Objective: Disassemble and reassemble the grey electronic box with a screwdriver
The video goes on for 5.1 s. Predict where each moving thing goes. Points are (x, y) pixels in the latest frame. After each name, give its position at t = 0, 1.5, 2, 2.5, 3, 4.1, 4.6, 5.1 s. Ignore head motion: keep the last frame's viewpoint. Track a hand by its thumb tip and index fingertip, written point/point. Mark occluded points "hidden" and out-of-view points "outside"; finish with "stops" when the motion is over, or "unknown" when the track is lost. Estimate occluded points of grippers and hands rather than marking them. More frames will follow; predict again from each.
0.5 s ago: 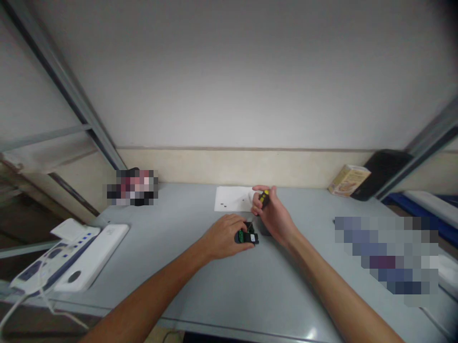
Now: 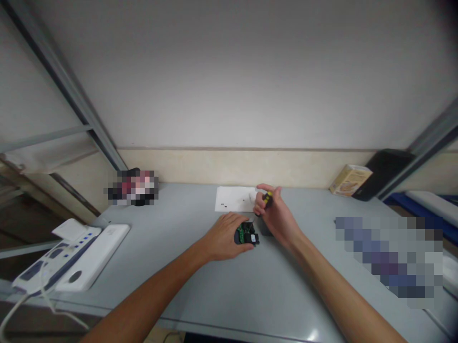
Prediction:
left hand: (254, 249)/(251, 224) (254, 248)/(247, 233) stops

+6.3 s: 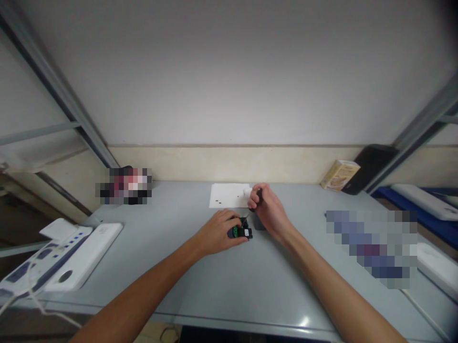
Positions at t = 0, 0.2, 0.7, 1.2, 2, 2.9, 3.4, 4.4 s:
left hand: (247, 242)/(243, 231) (247, 241)/(243, 231) (247, 242)/(242, 231) (247, 241)/(240, 230) (247, 242)/(241, 230) (247, 241)/(241, 230) (247, 241)/(242, 231) (247, 241)/(247, 219)

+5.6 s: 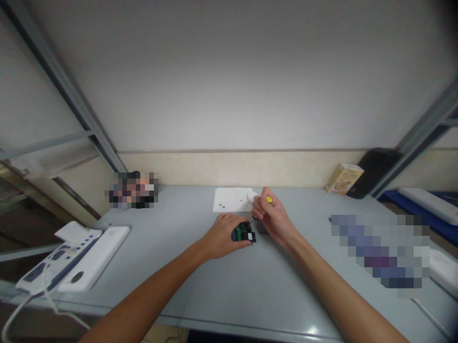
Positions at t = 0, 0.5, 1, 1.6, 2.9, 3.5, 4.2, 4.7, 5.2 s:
black and yellow screwdriver: (261, 211) (259, 212) (257, 209) (255, 210) (260, 207) (259, 208) (256, 204) (260, 201) (260, 196)
left hand: (251, 245)/(249, 224) (251, 244)/(246, 231) (250, 245)/(245, 233) (250, 245)/(245, 234) (251, 244)/(245, 234) (251, 244)/(245, 234) (251, 244)/(245, 235) (250, 244)/(247, 234) (249, 240)/(248, 233)
right hand: (262, 194)/(262, 201) (261, 195)/(261, 200) (260, 195)/(260, 199) (260, 197)/(258, 201) (260, 195)/(260, 198) (260, 195)/(257, 199) (260, 193)/(257, 188) (266, 188)/(264, 185) (269, 187)/(268, 183)

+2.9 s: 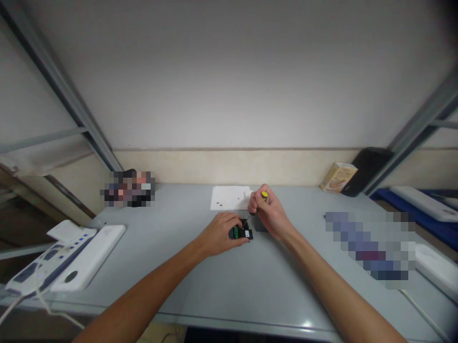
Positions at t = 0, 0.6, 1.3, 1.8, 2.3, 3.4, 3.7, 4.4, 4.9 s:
black and yellow screwdriver: (258, 205) (257, 206) (254, 202) (258, 200) (258, 195) (253, 192) (250, 193) stops
left hand: (248, 242)/(243, 232) (248, 243)/(243, 232) (248, 242)/(242, 233) (248, 242)/(245, 232) (247, 238)/(246, 232) (225, 206)/(227, 206) (226, 208)/(227, 203) (226, 208)/(228, 207) (227, 209)/(228, 208)
right hand: (258, 193)/(257, 197) (258, 193)/(255, 197) (257, 192)/(255, 187) (264, 186)/(261, 183) (266, 185)/(265, 181) (260, 190)/(259, 184) stops

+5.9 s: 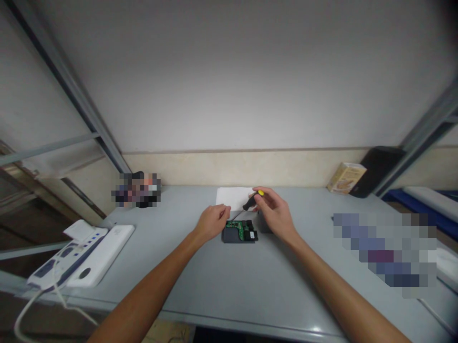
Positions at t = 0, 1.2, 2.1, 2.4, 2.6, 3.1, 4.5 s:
black and yellow screwdriver: (249, 204) (246, 205) (235, 201) (233, 201) (234, 204) (232, 205) (241, 200)
right hand: (256, 196)/(253, 190) (252, 198)/(248, 191) (231, 190)/(235, 189) (237, 188)/(227, 187) (230, 197)/(232, 199) (236, 195)/(232, 196) (249, 184)/(238, 190)

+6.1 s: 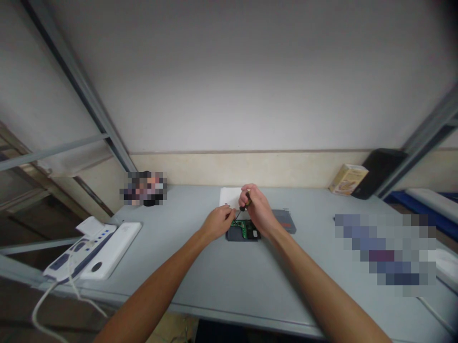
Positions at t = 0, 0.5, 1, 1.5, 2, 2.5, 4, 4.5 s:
black and yellow screwdriver: (245, 204) (240, 205) (244, 202) (244, 201) (245, 201) (245, 203) (254, 203) (276, 199)
right hand: (251, 186)/(244, 191) (246, 191)/(239, 195) (252, 185)/(241, 189) (251, 186)/(239, 190) (252, 187)/(238, 191) (251, 187)/(242, 192) (251, 187)/(258, 195) (268, 201)/(274, 199)

